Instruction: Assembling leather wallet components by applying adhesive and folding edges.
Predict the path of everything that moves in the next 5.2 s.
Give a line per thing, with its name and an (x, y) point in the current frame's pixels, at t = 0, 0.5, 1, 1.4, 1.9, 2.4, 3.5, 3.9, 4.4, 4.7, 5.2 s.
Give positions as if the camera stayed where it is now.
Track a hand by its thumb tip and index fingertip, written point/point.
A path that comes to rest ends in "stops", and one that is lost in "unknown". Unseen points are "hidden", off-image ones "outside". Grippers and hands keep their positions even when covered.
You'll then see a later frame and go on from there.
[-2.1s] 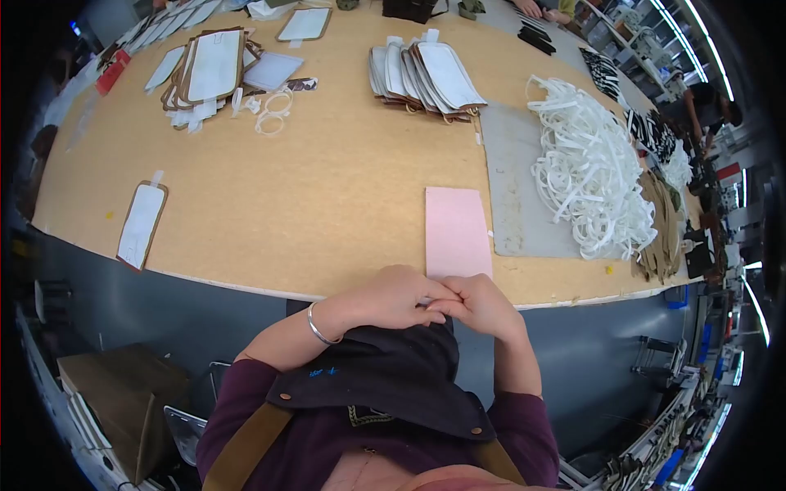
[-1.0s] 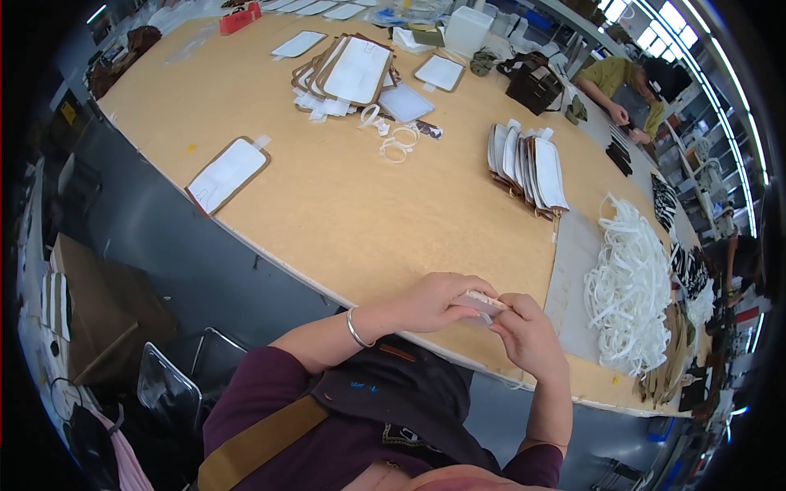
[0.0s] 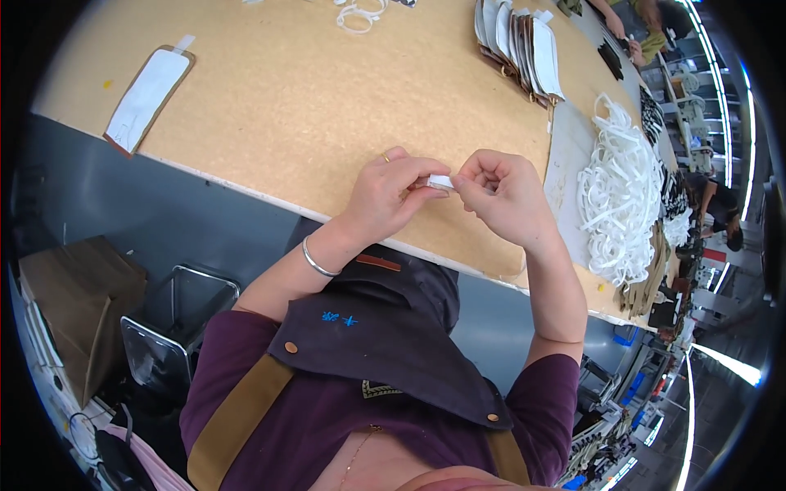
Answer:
pink rectangular template board: (473, 196) (472, 189) (472, 186) (473, 189) (498, 188) (489, 186) (509, 184) (514, 192) (449, 159) (430, 157) (425, 154)
white tape strip: (450, 183) (450, 180) (450, 179) (473, 187) (502, 185) (499, 181) (525, 179) (419, 146) (461, 142) (443, 139) (435, 130)
left hand: (440, 192)/(441, 173) (438, 184)/(438, 164) (437, 184)/(431, 166) (432, 185)/(437, 181) (419, 174)/(422, 170) (412, 172)/(412, 167) (502, 184)/(525, 171) (498, 177)/(538, 172) (376, 133)/(387, 93) (357, 141)/(360, 97) (392, 125)/(418, 102)
right hand: (456, 184)/(466, 190) (462, 179)/(472, 187) (461, 182)/(472, 185) (459, 178)/(469, 184) (551, 196)/(552, 203) (544, 189)/(545, 199) (538, 180)/(537, 187) (540, 178)/(535, 185) (516, 162)/(511, 173) (498, 151)/(489, 159) (471, 140)/(467, 151)

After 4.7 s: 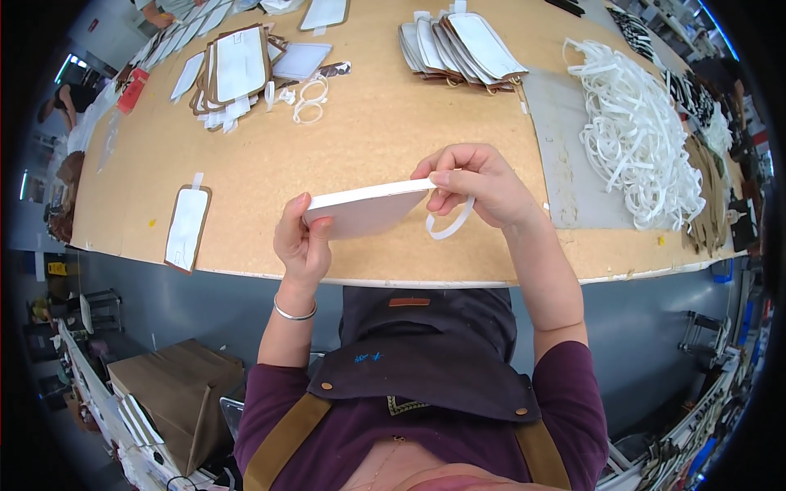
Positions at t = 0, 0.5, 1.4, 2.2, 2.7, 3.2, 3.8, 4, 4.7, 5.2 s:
pink rectangular template board: (368, 212) (360, 213) (288, 232) (284, 233) (272, 234) (383, 156) (534, 207) (473, 225) (338, 218) (423, 233)
white tape strip: (383, 189) (369, 188) (287, 217) (281, 219) (268, 218) (396, 210) (511, 208) (431, 227) (390, 243) hidden
brown leather panel with white lining and tab: (187, 228) (187, 228) (187, 228) (187, 228) (187, 228) (184, 226) (425, 212) (406, 204) (426, 210) (426, 211)
left hand: (326, 219)/(305, 191) (337, 200)/(338, 177) (236, 230)/(224, 225) (232, 232)/(217, 228) (238, 228)/(222, 221) (210, 234)/(196, 232) (448, 273)/(448, 238) (441, 258)/(438, 217) (310, 235)/(307, 209) (402, 238)/(395, 216)
right hand: (435, 174)/(435, 184) (406, 178)/(410, 188) (350, 212)/(350, 209) (347, 215)/(351, 210) (293, 224)/(292, 195) (384, 183)/(389, 161) (541, 225)/(535, 204) (479, 248)/(479, 225) (442, 249)/(441, 213) (461, 248)/(470, 213)

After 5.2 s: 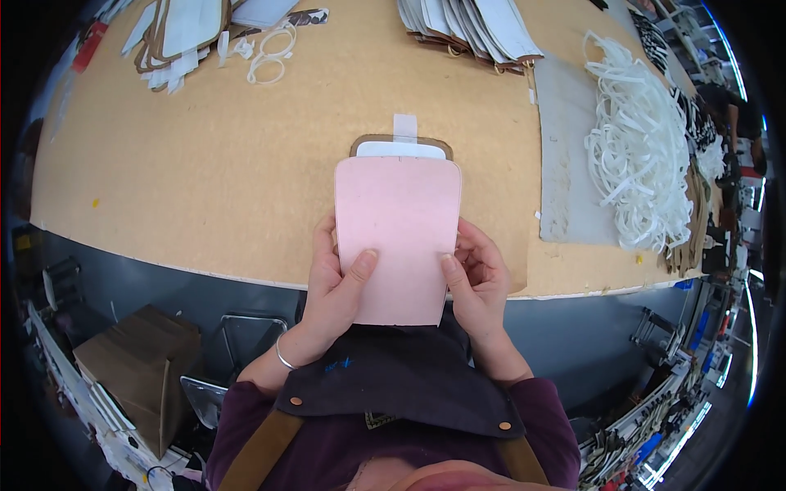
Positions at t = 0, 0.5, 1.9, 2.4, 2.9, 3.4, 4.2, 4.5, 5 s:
pink rectangular template board: (398, 239) (396, 225) (402, 214) (405, 207) stops
brown leather panel with white lining and tab: (400, 149) (400, 149) (400, 149) (400, 149) (400, 149) (400, 149) (403, 203) stops
left hand: (373, 249)/(365, 215) (365, 236)/(340, 195) (368, 229)/(352, 183) (362, 217)/(355, 176) (367, 216)/(356, 171) (409, 242)/(415, 232) (401, 242)/(409, 224) (392, 145)/(396, 119) (394, 139)/(398, 126)
right hand: (440, 260)/(455, 219) (438, 248)/(448, 217) (439, 230)/(447, 210) (444, 211)/(451, 199) (441, 205)/(449, 194) (436, 128)/(443, 117) (412, 152)/(409, 117) (415, 158)/(411, 98) (418, 145)/(425, 125)

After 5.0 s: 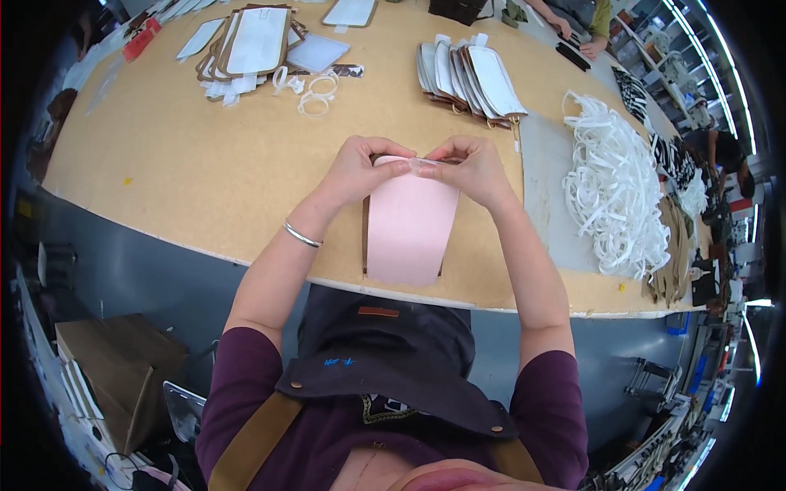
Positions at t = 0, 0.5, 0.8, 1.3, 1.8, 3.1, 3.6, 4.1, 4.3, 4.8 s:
pink rectangular template board: (410, 221) (404, 218) (416, 202) (423, 197) (406, 190) (442, 196) (445, 193) (396, 221) stops
brown leather panel with white lining and tab: (410, 221) (404, 216) (416, 199) (423, 194) (407, 188) (442, 193) (444, 191) (396, 219) stops
left hand: (408, 168)/(411, 160) (396, 165)/(399, 155) (390, 173)/(397, 157) (396, 225)/(401, 212) (382, 219)/(387, 207) (408, 227)/(411, 212) (400, 210)/(393, 186) (388, 210)/(390, 189) (382, 216)/(383, 190) (387, 218)/(383, 193)
right hand: (426, 175)/(432, 162) (422, 229)/(423, 208) (427, 225)/(436, 203) (439, 219)/(449, 199) (430, 224)/(431, 210) (435, 233)/(440, 209) (437, 225)/(447, 202) (403, 248)/(405, 225) (419, 228)/(420, 208) (423, 215)/(430, 199)

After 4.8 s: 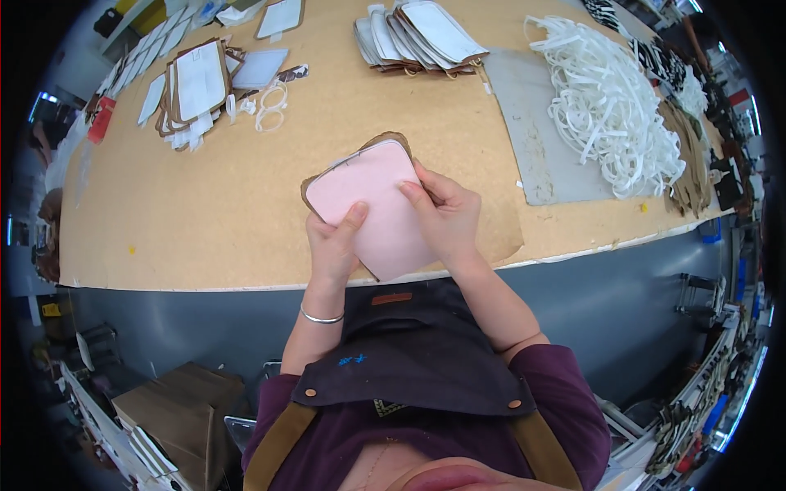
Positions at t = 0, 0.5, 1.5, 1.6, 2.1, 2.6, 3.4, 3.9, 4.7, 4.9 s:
pink rectangular template board: (375, 209) (389, 215) (408, 217) (406, 216) (400, 227) (393, 245) (394, 260) (400, 237) hidden hidden
brown leather panel with white lining and tab: (375, 206) (389, 211) (408, 213) (405, 211) (398, 224) (392, 241) (390, 255) (395, 233) (420, 216) (418, 227)
left hand: (364, 205)/(355, 181) (381, 207)/(375, 183) (378, 197)/(350, 164) (373, 197)/(353, 170) (364, 210)/(349, 182) (365, 228)/(356, 202) (366, 257)/(363, 224) (381, 250)/(373, 199) (378, 204)/(373, 172) (373, 220)/(374, 203)
right hand: (401, 190)/(404, 172) (409, 190)/(408, 169) (427, 199)/(426, 168) (427, 199)/(426, 168) (426, 209)/(420, 172) (427, 220)/(416, 185) (428, 236)/(418, 204) (420, 225)/(415, 188) (443, 216)/(450, 194) (445, 225)/(450, 203)

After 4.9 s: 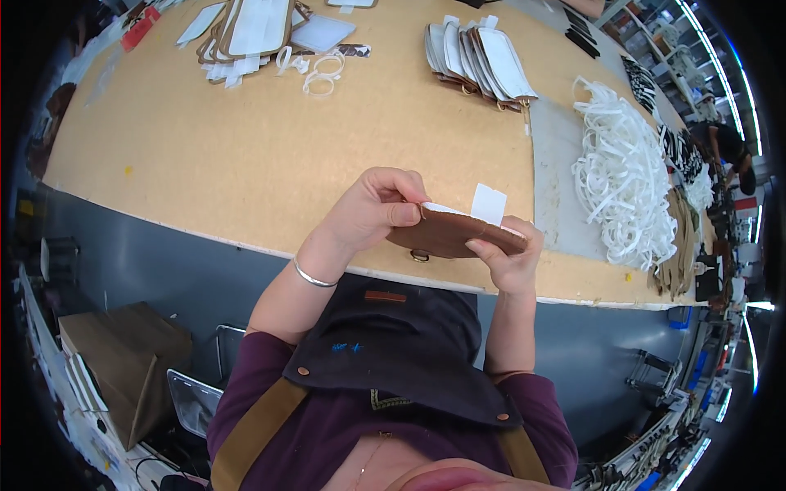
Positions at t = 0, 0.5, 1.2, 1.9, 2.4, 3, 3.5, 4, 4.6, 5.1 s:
brown leather panel with white lining and tab: (450, 233) (444, 233) (443, 234) (444, 235) (442, 233) (448, 228) (462, 241) (453, 222) (441, 211) (440, 263)
left hand: (413, 214)/(421, 198) (407, 214)/(413, 198) (399, 206)/(405, 197) (406, 199)/(414, 191) (405, 198)/(414, 193) (439, 225)/(443, 210) (455, 247)/(459, 231) (438, 216)/(439, 194) (385, 180)/(421, 178) (438, 306)/(444, 259)
right hand: (470, 240)/(481, 221) (468, 240)/(476, 222) (463, 239)/(469, 221) (463, 239)/(468, 219) (457, 239)/(463, 219) (459, 237)/(464, 218) (478, 252)/(478, 225) (513, 231)/(530, 160) (516, 186)/(471, 179) (455, 197)/(437, 176)

